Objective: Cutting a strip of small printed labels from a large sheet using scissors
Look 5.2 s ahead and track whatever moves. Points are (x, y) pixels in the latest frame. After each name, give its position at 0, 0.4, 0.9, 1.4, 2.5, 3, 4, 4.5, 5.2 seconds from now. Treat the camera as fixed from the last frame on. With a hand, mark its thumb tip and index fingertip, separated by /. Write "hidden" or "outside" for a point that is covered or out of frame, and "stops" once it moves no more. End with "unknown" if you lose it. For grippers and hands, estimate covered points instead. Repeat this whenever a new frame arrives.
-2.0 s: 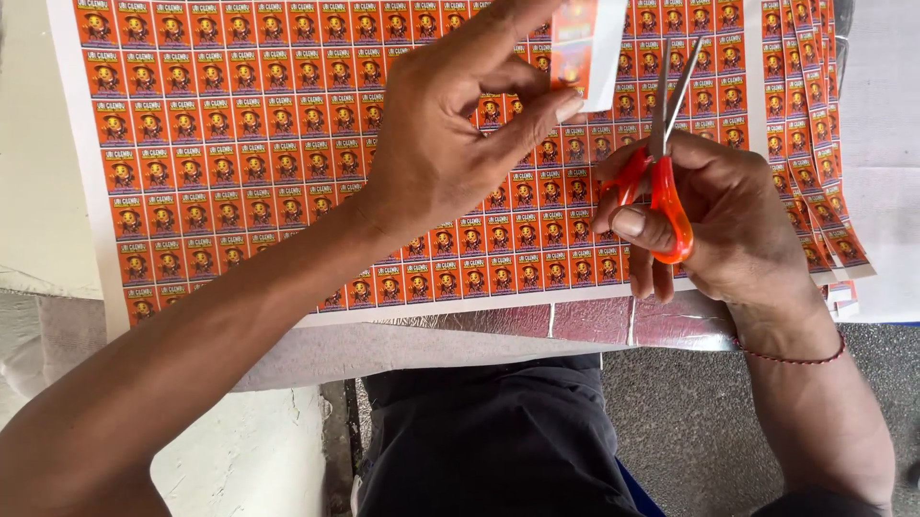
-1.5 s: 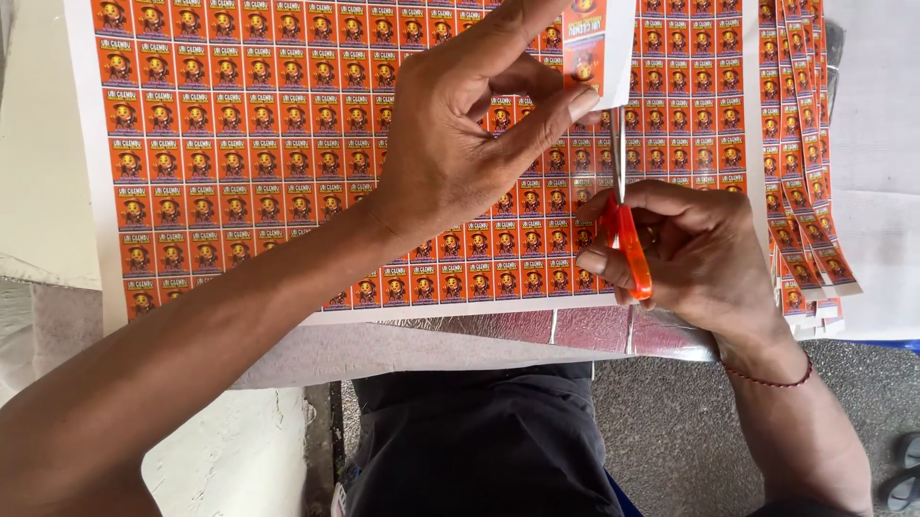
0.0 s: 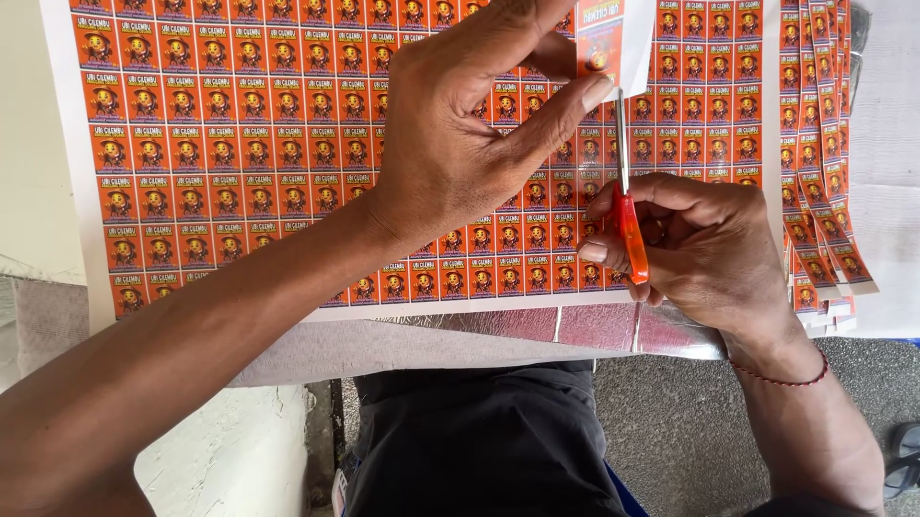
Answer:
strip of orange labels with white margin: (611, 40) (611, 42) (621, 43) (619, 45) (626, 49) (626, 51) (631, 57) (640, 61) (640, 61)
left hand: (608, 83)/outside (603, 75)/outside (622, 97)/outside (618, 102)/outside (618, 110)/outside (620, 112)/outside (622, 125)/(619, 9) (629, 129)/(629, 14) (628, 132)/(630, 16)
right hand: (585, 261)/(593, 208) (582, 266)/(593, 215) (587, 261)/(595, 219) (583, 259)/(597, 223) (584, 262)/(596, 221) (582, 261)/(597, 227) (585, 258)/(600, 223) (588, 261)/(600, 217) (587, 257)/(604, 224)

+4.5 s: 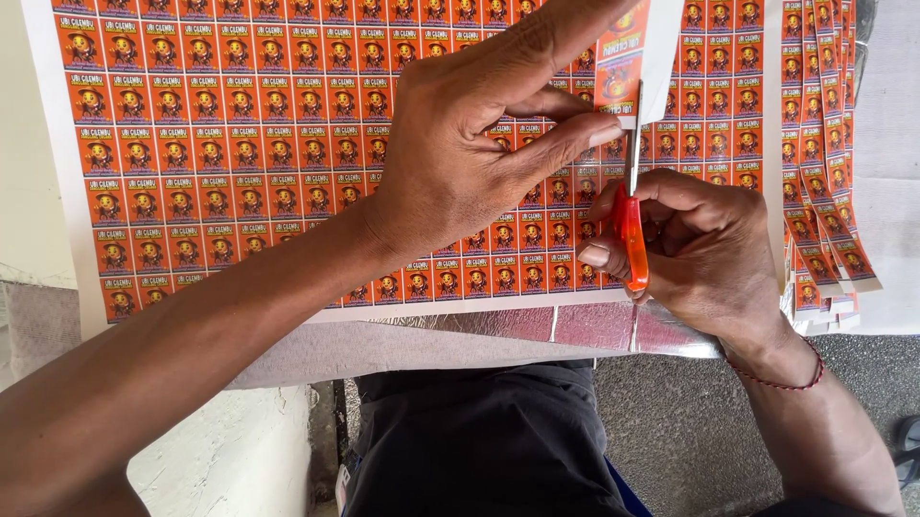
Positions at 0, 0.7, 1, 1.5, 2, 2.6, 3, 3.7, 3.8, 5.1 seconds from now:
strip of orange labels with white margin: (632, 55) (633, 55) (632, 53) (639, 56) (622, 58) (595, 63) (596, 64) (603, 67) (603, 67) (611, 75)
left hand: (623, 125)/(620, 6) (622, 128)/(620, 8) (619, 130)/(622, 6) (620, 130)/(631, 10) (616, 105)/outside (585, 58)/(540, 30) (586, 68)/(542, 37) (594, 72)/(535, 55) (594, 68)/(539, 45) (613, 91)/(596, 22)
right hand: (583, 260)/(595, 215) (582, 256)/(599, 222) (583, 259)/(600, 228) (584, 257)/(599, 224) (579, 257)/(596, 226) (571, 267)/(587, 234) (571, 266)/(588, 236) (575, 266)/(591, 230) stops

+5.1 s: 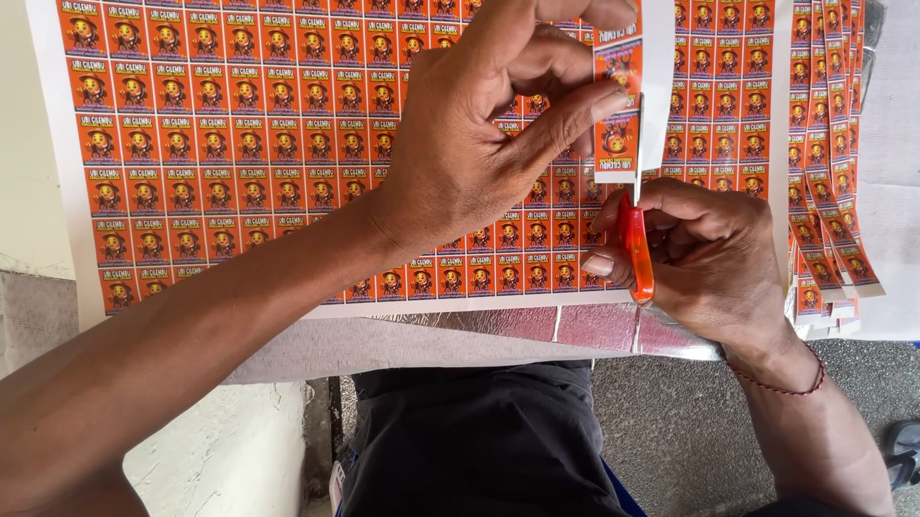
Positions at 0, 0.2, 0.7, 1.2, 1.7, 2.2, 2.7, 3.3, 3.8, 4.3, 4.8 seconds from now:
left hand: (631, 93)/(617, 21) (625, 93)/(605, 36) (630, 89)/(616, 28) (608, 75)/outside (615, 89)/outside (623, 104)/outside (624, 112)/outside (627, 123)/outside (630, 133)/outside (633, 137)/outside (626, 137)/outside

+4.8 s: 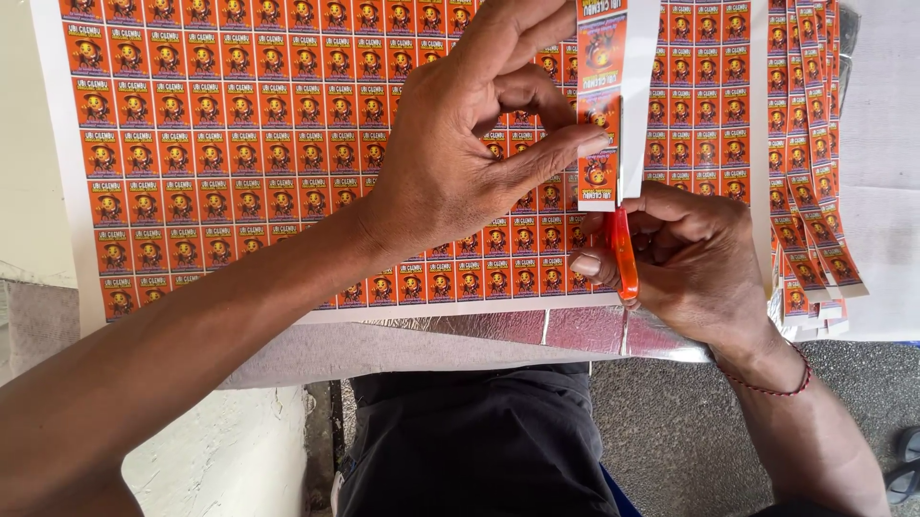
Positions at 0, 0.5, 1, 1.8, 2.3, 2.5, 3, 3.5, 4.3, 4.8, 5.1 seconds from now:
strip of orange labels with white margin: (609, 90) (614, 93) (613, 93) (620, 96) (605, 100) (602, 101) (609, 104) (610, 106) (615, 109) stops
left hand: (603, 142)/outside (610, 153)/outside (610, 157)/outside (614, 158)/(601, 3) (587, 96)/outside (594, 106)/outside (602, 127)/outside (604, 130)/outside (613, 146)/(590, 3) (611, 148)/(589, 7) (613, 158)/(598, 12)
right hand: (577, 269)/(585, 223) (576, 262)/(584, 222) (574, 265)/(585, 233) (575, 258)/(587, 231) (568, 267)/(584, 238) (567, 263)/(578, 233) (569, 266)/(584, 239) (568, 263)/(588, 242) (568, 266)/(592, 242) (569, 266)/(598, 248) (576, 267)/(580, 218)

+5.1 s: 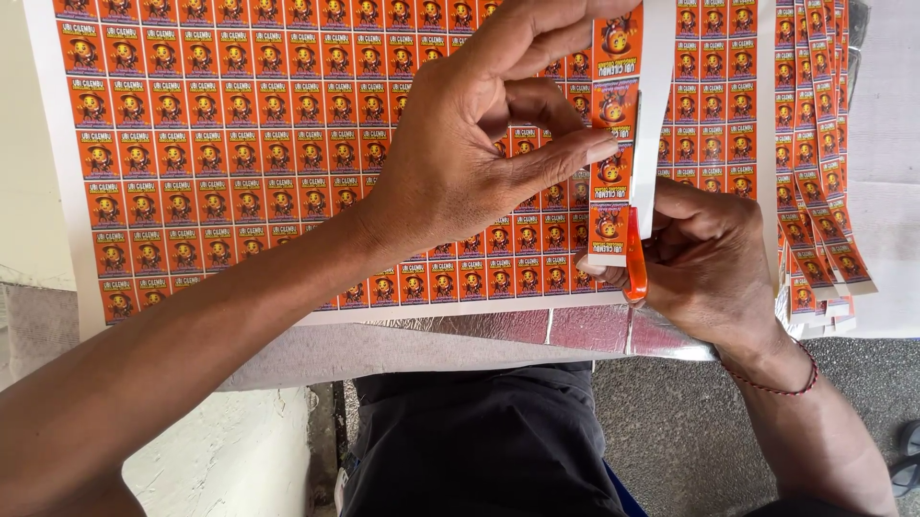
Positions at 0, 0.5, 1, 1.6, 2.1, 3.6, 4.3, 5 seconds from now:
orange-handled scissors: (632, 213) (633, 212) (635, 211) (633, 211) (636, 210) (634, 235) (635, 235) (637, 247)
left hand: (618, 156)/(604, 7) (621, 151)/(613, 6) (620, 155)/(629, 17) (620, 156)/(627, 19) (631, 172)/(636, 33) (613, 130)/(616, 33) (618, 132)/(622, 36) (620, 147)/(628, 38)
right hand: (580, 267)/(584, 218) (579, 260)/(582, 216) (579, 259)/(588, 225) (580, 248)/(592, 226) (581, 258)/(587, 207) (574, 267)/(585, 232) (577, 266)/(582, 217) (579, 258)/(581, 221)

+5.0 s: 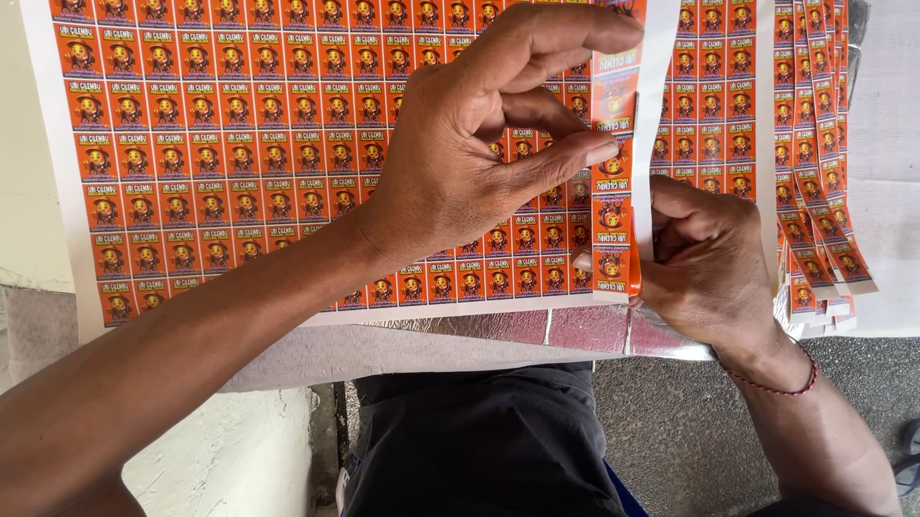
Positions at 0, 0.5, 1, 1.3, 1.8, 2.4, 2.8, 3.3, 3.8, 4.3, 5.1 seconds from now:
orange-handled scissors: (635, 247) (635, 228) (634, 225) (636, 218) (633, 214) (635, 215) (635, 213) (636, 213) (638, 212) (635, 212) (628, 227)
strip of orange labels with white margin: (621, 125) (623, 128) (623, 127) (628, 134) (627, 132) (633, 138) (638, 130) (637, 132) (638, 138) (635, 139) (614, 145)
left hand: (617, 147)/(623, 37) (614, 153)/(626, 51) (620, 154)/(628, 54) (623, 162)/(631, 64) (621, 162)/(636, 66) (628, 176)/(644, 75) (627, 177)/(652, 78) (626, 178)/(645, 81) (628, 191)/(646, 87) (628, 187)/(656, 71) (609, 123)/(615, 44)
right hand: (577, 259)/(579, 221) (576, 266)/(581, 216) (575, 252)/(597, 237) (577, 257)/(582, 205) (576, 251)/(582, 216) (588, 249)/(587, 219) (586, 247)/(587, 217) (578, 257)/(588, 228) (584, 247)/(586, 206) (585, 243)/(585, 202) (590, 240)/(602, 256)

